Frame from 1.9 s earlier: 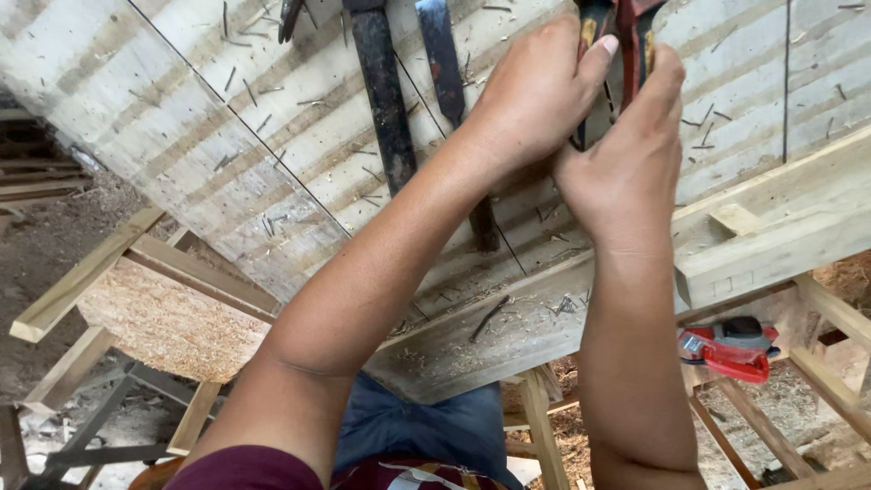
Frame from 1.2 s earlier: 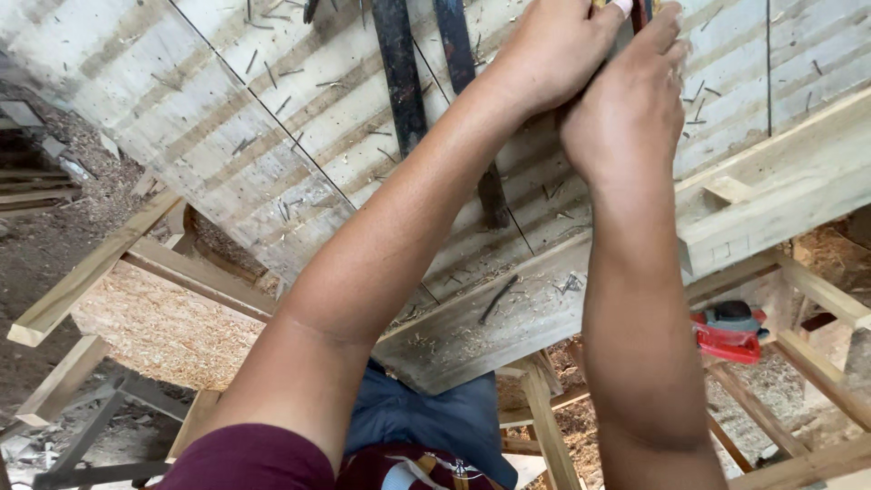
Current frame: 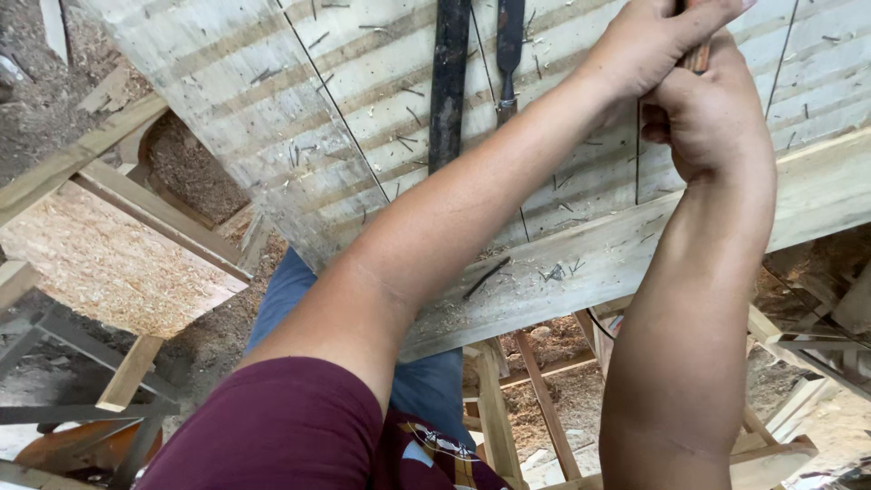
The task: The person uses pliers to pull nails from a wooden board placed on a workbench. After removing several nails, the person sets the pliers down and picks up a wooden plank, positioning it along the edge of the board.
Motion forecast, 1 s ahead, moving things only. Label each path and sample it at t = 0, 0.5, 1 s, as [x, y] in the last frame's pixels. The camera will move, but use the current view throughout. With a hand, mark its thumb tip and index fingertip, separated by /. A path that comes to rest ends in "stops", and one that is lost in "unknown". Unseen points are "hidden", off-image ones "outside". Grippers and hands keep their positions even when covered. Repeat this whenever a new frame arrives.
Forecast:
pliers with red and black handles: [693, 48] [714, 48] [663, 103]
left hand: [738, 2]/[718, 40] [715, 10]/[698, 54] outside/[693, 50]
right hand: [642, 72]/[655, 33] [667, 65]/[680, 62] [652, 62]/[664, 48]

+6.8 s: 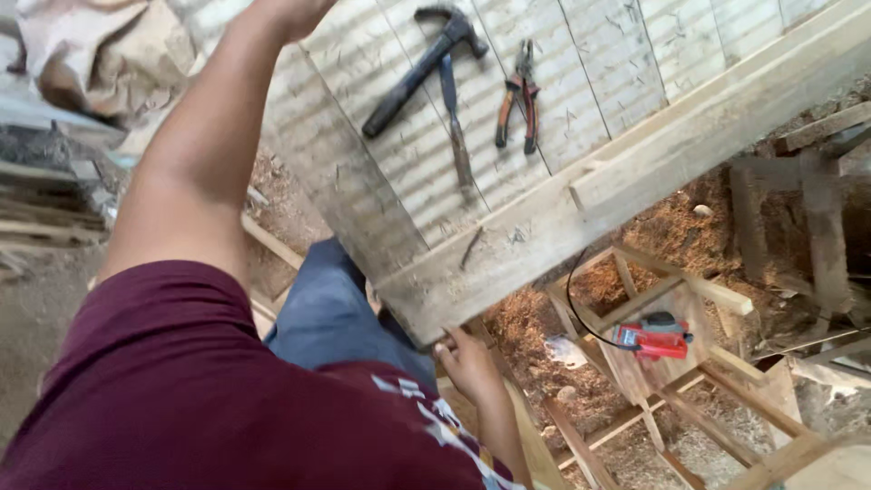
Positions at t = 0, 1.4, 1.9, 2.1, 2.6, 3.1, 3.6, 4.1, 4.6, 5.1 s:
long narrow wooden plank: [776, 84] [776, 84] [776, 84] [776, 84] [776, 84] [776, 84] [776, 84] [776, 84] [773, 57] [801, 53]
right hand: [440, 347]/[446, 324] [475, 334]/[476, 323] [483, 314]/[481, 309] [491, 309]/[486, 309] [501, 301]/[500, 309] [542, 311]/[536, 316] [588, 313]/[579, 314] [598, 338]/[590, 339] [642, 331]/[632, 334] [680, 294]/[671, 298]

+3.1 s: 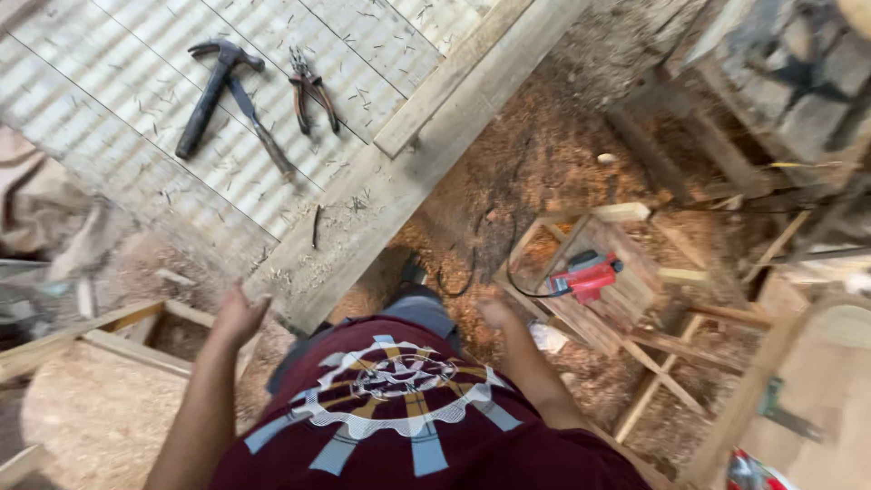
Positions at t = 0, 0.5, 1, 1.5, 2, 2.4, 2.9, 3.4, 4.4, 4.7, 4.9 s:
long narrow wooden plank: [483, 34] [483, 34] [483, 34] outside outside [467, 46] [470, 56] [478, 41] [515, 60] stops
left hand: [272, 298]/[237, 275] [309, 322]/[278, 311] [274, 257]/[263, 266] [409, 140]/[380, 94] [417, 156]/[394, 116] [393, 195]/[366, 169] [387, 209]/[337, 198] [371, 200]/[332, 205] [369, 166]/[310, 196] [363, 170]/[309, 200] [364, 171]/[308, 200]
right hand: [464, 300]/[464, 306] [506, 280]/[501, 284] [533, 296]/[530, 300] [567, 270]/[563, 276] [587, 218]/[583, 225] [593, 179]/[589, 186] [593, 151]/[593, 151] [584, 113]/[604, 80] [521, 83]/[536, 26] stops

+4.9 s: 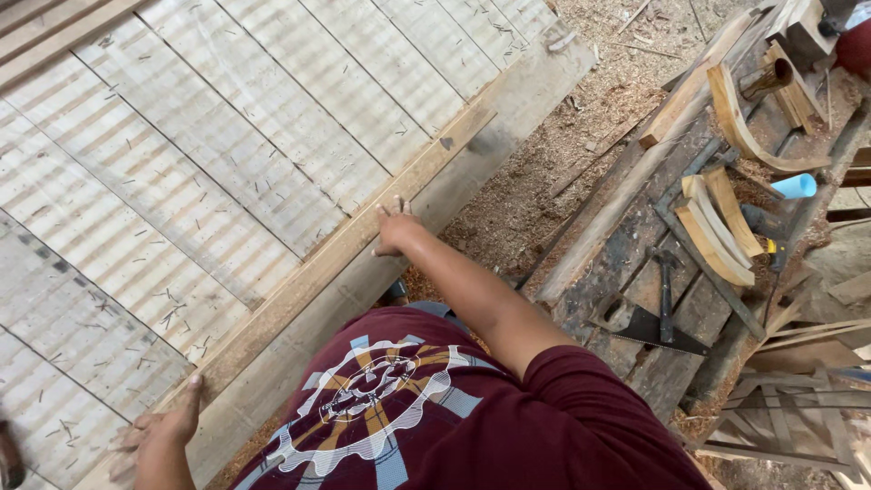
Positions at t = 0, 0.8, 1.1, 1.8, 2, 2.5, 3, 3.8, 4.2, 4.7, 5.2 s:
long narrow wooden plank: [321, 267] [317, 268] [316, 268] [318, 269] [316, 267] [314, 266] [320, 268] [315, 261] [307, 254] [320, 250] [327, 255]
left hand: [200, 372]/[139, 412] [199, 372]/[136, 417] [193, 371]/[124, 415] [201, 372]/[133, 414] [201, 373]/[130, 421] [198, 377]/[145, 415] [203, 374]/[138, 417] [198, 368]/[131, 415] [178, 366]/[121, 409] [202, 362]/[143, 410] [207, 352]/[145, 391]
right hand: [376, 255]/[381, 202] [372, 254]/[379, 207] [371, 256]/[379, 208] [370, 257]/[377, 208] [368, 255]/[377, 205] [366, 252]/[372, 201] [374, 255]/[381, 208] [369, 242]/[373, 191] [364, 239]/[369, 191] [375, 240]/[379, 190] [380, 246]/[390, 198]

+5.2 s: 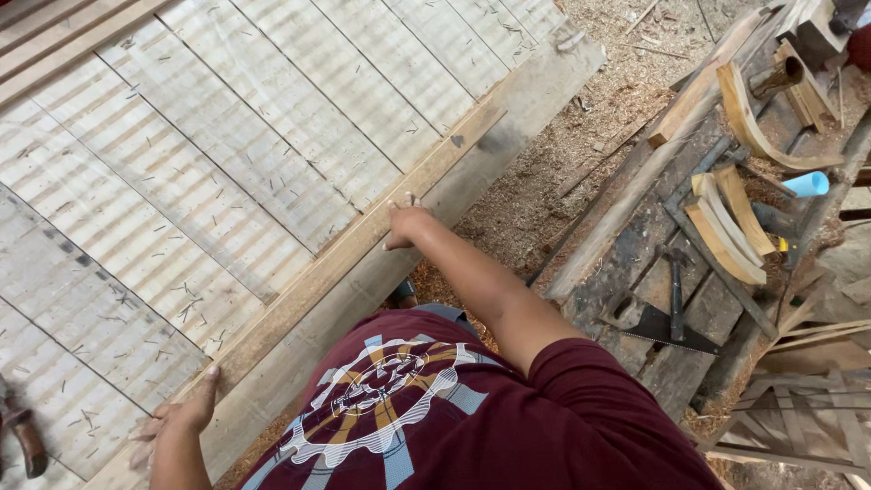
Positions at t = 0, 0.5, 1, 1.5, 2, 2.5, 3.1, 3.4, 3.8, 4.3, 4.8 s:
long narrow wooden plank: [333, 263] [330, 262] [324, 240] [321, 246] [313, 269] [314, 268] [306, 296] [294, 297] [298, 297] [297, 290] [292, 288]
left hand: [217, 367]/[156, 410] [215, 366]/[147, 413] [216, 360]/[161, 410] [219, 372]/[165, 423] [198, 382]/[131, 443] [217, 387]/[161, 447] [190, 402]/[182, 434] [202, 413]/[200, 440] [209, 428]/[190, 446] [206, 416]/[191, 438] [195, 408]/[182, 427]
right hand: [386, 251]/[393, 202] [380, 256]/[388, 199] [428, 271]/[437, 258] [577, 214]/[528, 193] [614, 338]/[632, 341] [563, 233]/[587, 241] [308, 169]/[306, 157] [306, 181]/[309, 151] [306, 188]/[311, 160] [311, 185]/[313, 162] [311, 185]/[320, 168]

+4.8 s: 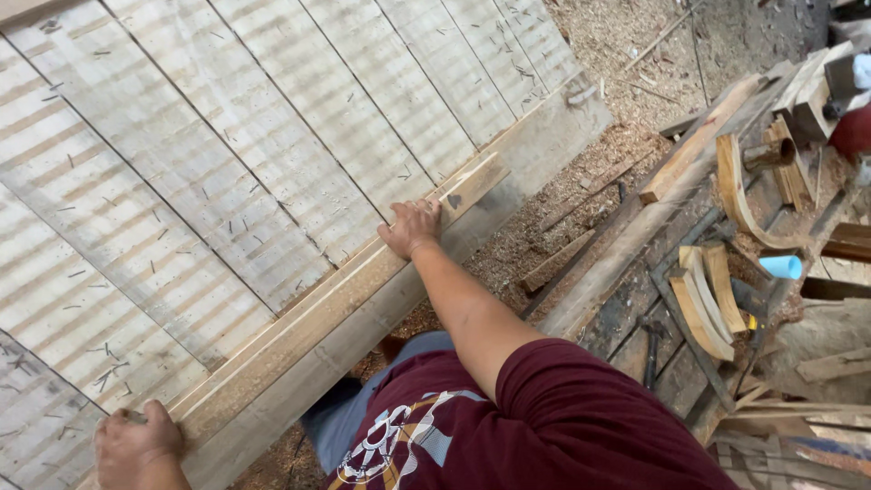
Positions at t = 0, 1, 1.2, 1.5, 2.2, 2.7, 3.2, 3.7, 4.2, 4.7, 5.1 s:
long narrow wooden plank: [310, 318] [309, 307] [310, 304] [307, 305] [304, 298] [307, 296] [305, 291] [305, 289] [305, 291] [300, 297] [302, 298]
left hand: [149, 404]/[123, 414] [136, 373]/[106, 379] [135, 356]/[107, 361] [126, 348]/[94, 348] [127, 343]/[100, 343] [133, 341]/[106, 338] [129, 335]/[108, 336] [138, 333]/[113, 330] [139, 343]/[115, 341] [130, 356]/[107, 356] [139, 364]/[115, 368]
right hand: [381, 226]/[395, 209] [390, 228]/[404, 226] [397, 230]/[412, 230] [399, 234]/[412, 234] [399, 229]/[412, 229] [399, 222]/[414, 222] [400, 223]/[414, 223] [401, 221]/[414, 223] [397, 219]/[411, 221] [390, 217]/[405, 217] [386, 220]/[403, 208]

